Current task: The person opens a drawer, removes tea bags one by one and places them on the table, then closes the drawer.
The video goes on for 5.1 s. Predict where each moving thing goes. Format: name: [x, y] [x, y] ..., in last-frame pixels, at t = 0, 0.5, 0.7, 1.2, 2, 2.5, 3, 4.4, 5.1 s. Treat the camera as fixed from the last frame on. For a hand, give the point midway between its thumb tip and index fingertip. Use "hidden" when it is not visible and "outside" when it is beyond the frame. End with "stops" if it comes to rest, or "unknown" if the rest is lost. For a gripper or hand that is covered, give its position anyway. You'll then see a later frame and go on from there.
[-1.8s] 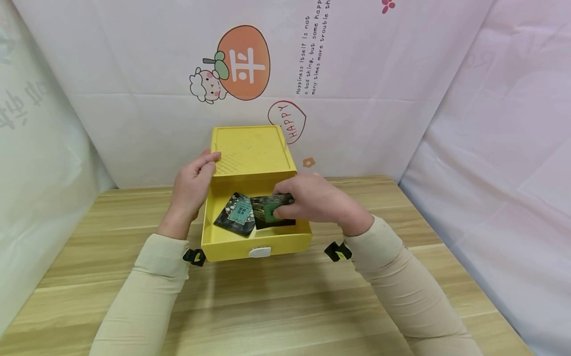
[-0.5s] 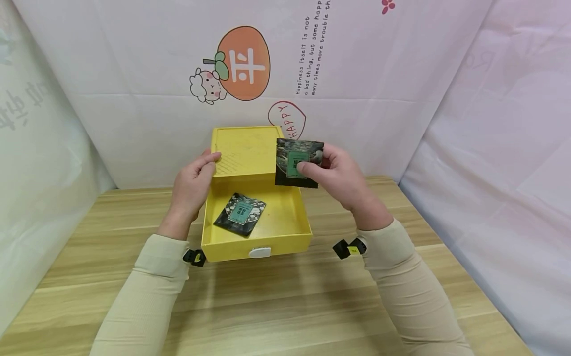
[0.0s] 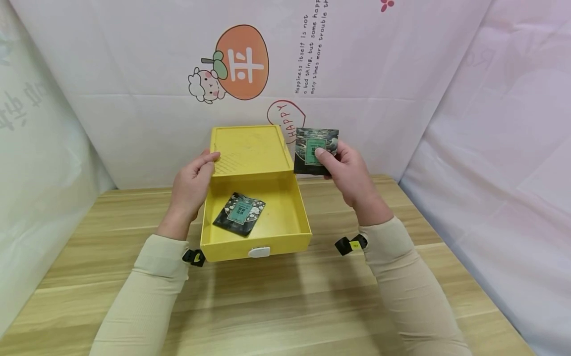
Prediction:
black and green tea bag: [316, 151] [322, 153] [320, 156] [313, 164] [307, 174] [306, 185] [306, 193] [305, 198] [306, 198]
right hand: [321, 149] [327, 150] [327, 153] [321, 167] [317, 180] [312, 191] [314, 200] [319, 207] [322, 203]

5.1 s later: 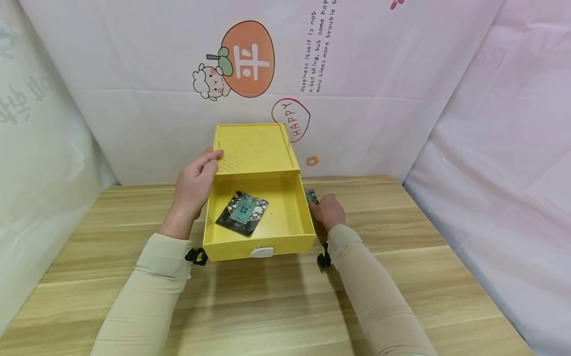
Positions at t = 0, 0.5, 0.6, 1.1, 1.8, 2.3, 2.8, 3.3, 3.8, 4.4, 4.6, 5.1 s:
right hand: [325, 203] [324, 203] [323, 203] [324, 198] [327, 169] [318, 154] [292, 165] [268, 189] [259, 205] [259, 218] stops

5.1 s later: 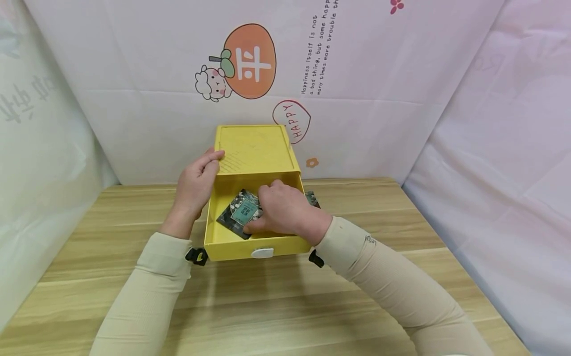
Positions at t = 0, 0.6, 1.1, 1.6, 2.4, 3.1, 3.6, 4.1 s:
black and green tea bag: [243, 214] [241, 212] [241, 212] [241, 208] [250, 187] [277, 152] [307, 136] [325, 137]
right hand: [261, 218] [260, 214] [259, 210] [258, 209] [267, 190] [293, 154] [323, 133] [339, 135]

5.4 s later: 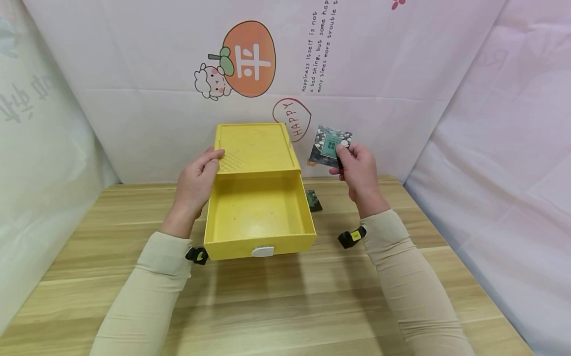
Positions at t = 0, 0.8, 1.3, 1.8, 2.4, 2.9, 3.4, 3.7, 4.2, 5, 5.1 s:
black and green tea bag: [330, 147] [333, 158] [334, 166] [334, 178] [334, 190] [334, 196] [332, 198] stops
right hand: [343, 149] [345, 160] [346, 168] [346, 182] [345, 190] [347, 198] [347, 201] stops

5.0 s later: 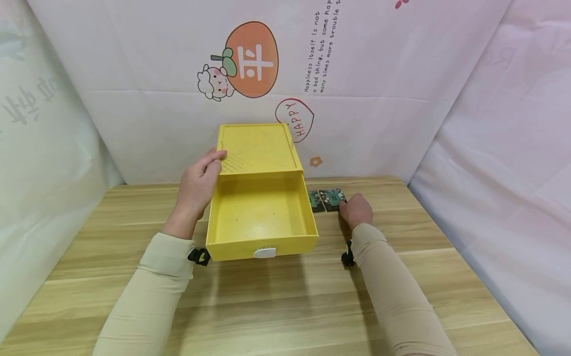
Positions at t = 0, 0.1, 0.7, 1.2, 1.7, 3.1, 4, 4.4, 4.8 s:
right hand: [353, 204] [353, 204] [353, 203] [353, 200] [351, 193] [328, 165] [301, 177] [288, 192] [272, 211]

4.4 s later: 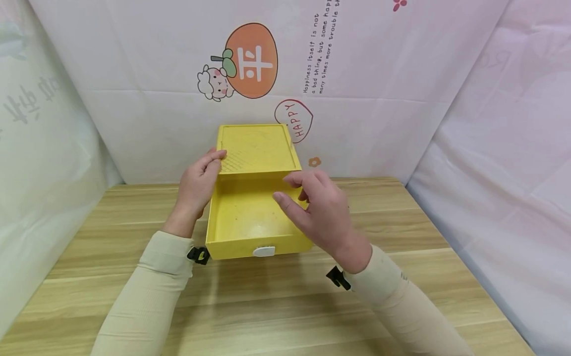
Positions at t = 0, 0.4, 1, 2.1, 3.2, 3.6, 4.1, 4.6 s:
yellow drawer with white handle: [260, 215] [260, 215] [260, 215] [261, 215] [261, 207] [260, 202] [260, 195] [260, 190]
right hand: [288, 191] [271, 210] [259, 234] [264, 248] [264, 238] [263, 233] [263, 223] [261, 217]

